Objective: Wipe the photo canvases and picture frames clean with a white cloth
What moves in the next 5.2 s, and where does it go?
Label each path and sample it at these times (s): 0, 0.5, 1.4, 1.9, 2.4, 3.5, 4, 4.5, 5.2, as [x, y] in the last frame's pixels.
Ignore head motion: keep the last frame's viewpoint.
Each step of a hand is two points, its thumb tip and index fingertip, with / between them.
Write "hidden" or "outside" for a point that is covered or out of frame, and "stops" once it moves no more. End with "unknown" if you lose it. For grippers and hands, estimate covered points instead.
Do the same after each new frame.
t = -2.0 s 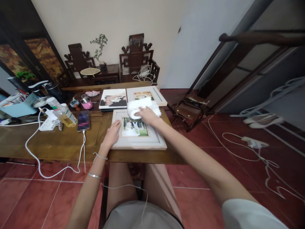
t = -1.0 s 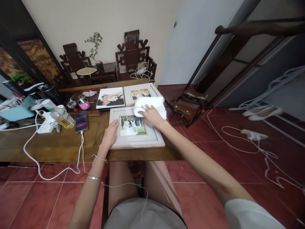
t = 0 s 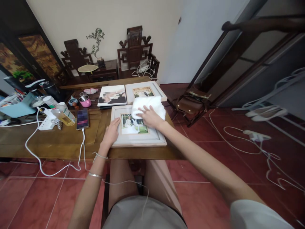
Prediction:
white cloth: [148, 107] [148, 130] [146, 134] [140, 111] [143, 121] [160, 130] [151, 133] [157, 117] [160, 125]
left hand: [114, 129]/[122, 119] [116, 127]/[122, 119] [117, 127]/[123, 120] [118, 128]/[123, 120] [121, 126]/[123, 119] [118, 127]/[122, 119] [115, 129]/[122, 119] stops
right hand: [145, 119]/[136, 115] [149, 143]/[134, 137] [147, 148]/[132, 144] [139, 123]/[129, 120] [143, 132]/[130, 128] [161, 147]/[146, 142] [149, 150]/[137, 145] [155, 128]/[146, 123] [162, 139]/[149, 133]

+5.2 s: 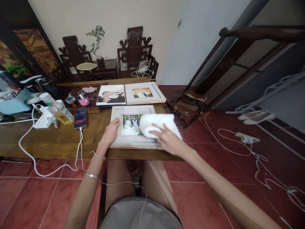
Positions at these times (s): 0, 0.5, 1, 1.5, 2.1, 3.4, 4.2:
white cloth: [159, 126] [130, 109] [154, 107] [127, 113] [130, 125] [152, 112] [148, 117]
left hand: [114, 130]/[122, 121] [114, 130]/[123, 121] [113, 130]/[122, 122] [114, 130]/[123, 122] [115, 123]/[115, 115] [114, 130]/[122, 120] [119, 127]/[122, 120]
right hand: [160, 139]/[148, 133] [126, 118]/[120, 114] [151, 113]/[144, 111] [121, 119]/[116, 118] [130, 138]/[121, 137] [148, 122]/[140, 115] [143, 128]/[135, 123]

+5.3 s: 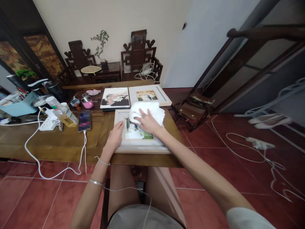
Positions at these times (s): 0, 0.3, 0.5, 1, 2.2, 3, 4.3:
white cloth: [146, 113] [150, 135] [148, 124] [138, 124] [167, 110] [169, 142] [134, 110]
right hand: [141, 124]/[134, 120] [150, 145]/[140, 147] [146, 132]/[137, 130] [137, 138]/[128, 135] [177, 123]/[164, 120] [173, 160]/[155, 155] [135, 119]/[125, 116]

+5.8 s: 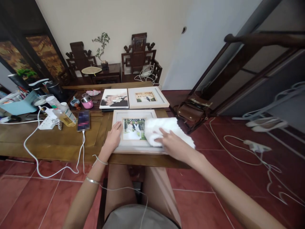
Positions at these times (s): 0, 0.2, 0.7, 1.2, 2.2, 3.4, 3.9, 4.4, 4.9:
white cloth: [166, 132] [170, 149] [151, 118] [150, 130] [148, 120] [131, 127] [155, 143] [139, 143] [166, 143]
left hand: [116, 134]/[124, 125] [116, 134]/[123, 125] [120, 132]/[124, 124] [119, 133]/[124, 124] [121, 132]/[124, 124] [111, 124]/[114, 118] [116, 131]/[122, 125] [115, 131]/[122, 124] [119, 131]/[122, 126]
right hand: [169, 144]/[154, 141] [177, 164]/[157, 161] [147, 130]/[139, 126] [149, 140]/[137, 136] [143, 131]/[133, 126] [126, 138]/[118, 135] [155, 160]/[141, 156] [136, 159]/[126, 159] [171, 163]/[156, 159]

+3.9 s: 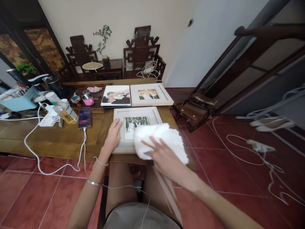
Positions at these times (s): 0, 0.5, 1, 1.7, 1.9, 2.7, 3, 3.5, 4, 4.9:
white cloth: [159, 142] [142, 141] [171, 143] [128, 110] [135, 107] [160, 108] [141, 124] [159, 119] [160, 131] [158, 134]
right hand: [159, 160]/[143, 155] [139, 158]/[128, 158] [175, 163]/[159, 158] [127, 120]/[119, 119] [133, 119]/[124, 117] [157, 118]/[147, 113] [137, 137]/[129, 134] [159, 131]/[147, 127] [163, 147]/[149, 144] [161, 146]/[146, 144]

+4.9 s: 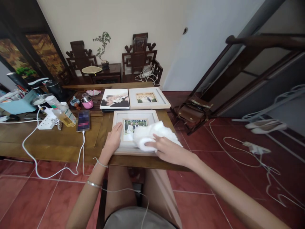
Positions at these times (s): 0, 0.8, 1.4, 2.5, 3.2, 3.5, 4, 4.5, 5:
white cloth: [155, 137] [150, 124] [146, 113] [137, 120] [132, 123] [138, 139] [163, 141] [166, 146] [159, 119]
left hand: [116, 135]/[124, 125] [116, 135]/[124, 125] [116, 135]/[124, 125] [117, 134]/[121, 121] [116, 128]/[116, 118] [116, 130]/[120, 122] [116, 135]/[123, 126] stops
right hand: [158, 149]/[144, 146] [148, 136]/[137, 132] [141, 125]/[132, 120] [135, 133]/[124, 130] [129, 135]/[120, 131] [135, 153]/[124, 151] [162, 160]/[146, 155] [162, 166]/[150, 162] [160, 131]/[150, 127]

